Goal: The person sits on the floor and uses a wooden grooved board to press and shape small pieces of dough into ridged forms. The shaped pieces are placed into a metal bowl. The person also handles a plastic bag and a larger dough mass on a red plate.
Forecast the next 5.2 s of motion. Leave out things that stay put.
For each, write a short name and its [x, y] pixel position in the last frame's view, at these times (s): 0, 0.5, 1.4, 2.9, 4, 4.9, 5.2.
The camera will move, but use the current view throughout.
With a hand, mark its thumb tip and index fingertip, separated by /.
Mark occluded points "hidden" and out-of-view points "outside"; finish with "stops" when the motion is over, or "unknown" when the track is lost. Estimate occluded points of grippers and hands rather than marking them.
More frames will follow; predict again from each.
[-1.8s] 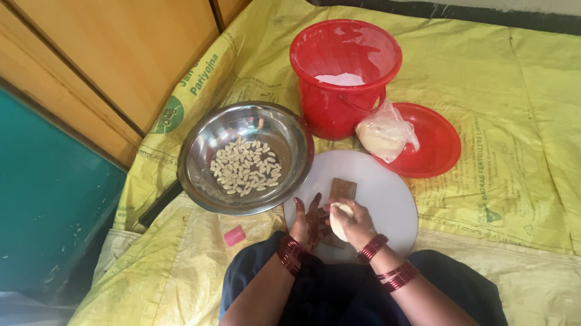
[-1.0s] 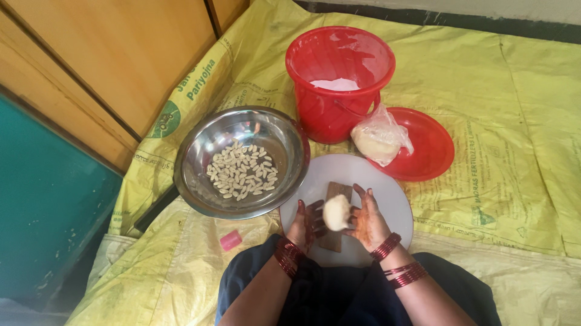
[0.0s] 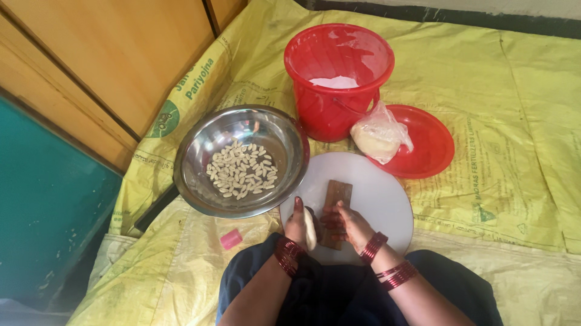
hand-sized lump of pale dough: [310, 228] [333, 238] [361, 221] [307, 222] [348, 219] [334, 213] [310, 218]
left hand: [295, 197]/[313, 207] [332, 219]/[329, 204] [308, 202]/[328, 210] [303, 200]/[312, 207] [301, 198]/[333, 204] [298, 199]/[321, 199] [291, 198]/[314, 202]
right hand: [341, 202]/[324, 212] [342, 205]/[329, 207] [370, 185]/[363, 196] [364, 189]/[336, 198] [345, 202]/[338, 202] [358, 195]/[338, 198] [355, 195]/[331, 199]

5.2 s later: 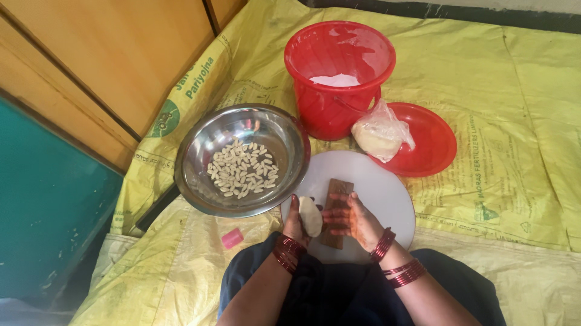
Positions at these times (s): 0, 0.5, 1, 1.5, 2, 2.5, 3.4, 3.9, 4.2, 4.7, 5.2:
hand-sized lump of pale dough: [310, 216] [314, 225] [332, 227] [347, 218] [355, 220] [347, 215] [313, 222] [352, 212] [356, 218] [361, 222] [335, 217]
left hand: [291, 197]/[314, 201] [294, 199]/[323, 215] [305, 200]/[328, 196] [299, 196]/[334, 205] [298, 197]/[328, 205] [297, 195]/[328, 201] [289, 194]/[316, 206] [298, 199]/[334, 199] [289, 197]/[315, 194] [294, 197]/[320, 198] [297, 197]/[322, 199]
right hand: [355, 193]/[332, 198] [349, 198]/[330, 205] [341, 203]/[329, 212] [340, 209]/[336, 199] [362, 186]/[349, 208] [368, 187]/[349, 191] [353, 196]/[333, 205] [366, 192]/[347, 198] [361, 189]/[347, 203] [368, 189]/[362, 203] [363, 191]/[337, 200]

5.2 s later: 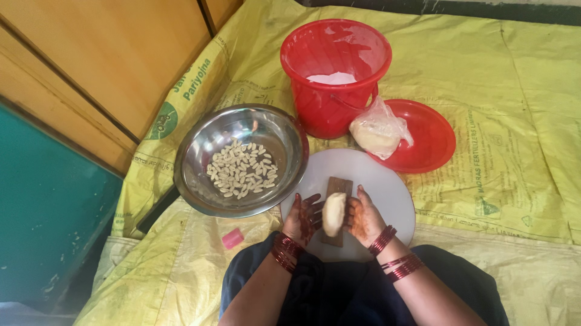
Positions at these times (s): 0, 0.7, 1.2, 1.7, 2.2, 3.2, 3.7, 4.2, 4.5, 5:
hand-sized lump of pale dough: [334, 214] [308, 213] [318, 219] [326, 220] [328, 218] [326, 219] [333, 218] [326, 220] [327, 217] [317, 217]
left hand: [295, 194]/[321, 196] [328, 214]/[324, 209] [334, 223]/[329, 213] [335, 223]/[331, 214] [339, 226]/[333, 210] [334, 216]/[336, 213] [340, 226]/[339, 209] [336, 216]/[338, 216] [336, 216]/[337, 214] [324, 205]/[326, 203]
right hand: [361, 187]/[335, 197] [345, 197]/[339, 199] [321, 227]/[312, 209] [333, 212]/[331, 209] [340, 214]/[340, 211] [337, 217]/[336, 209] [349, 203]/[345, 205] [339, 218]/[335, 210] [342, 209]/[341, 207] [367, 197]/[362, 196]

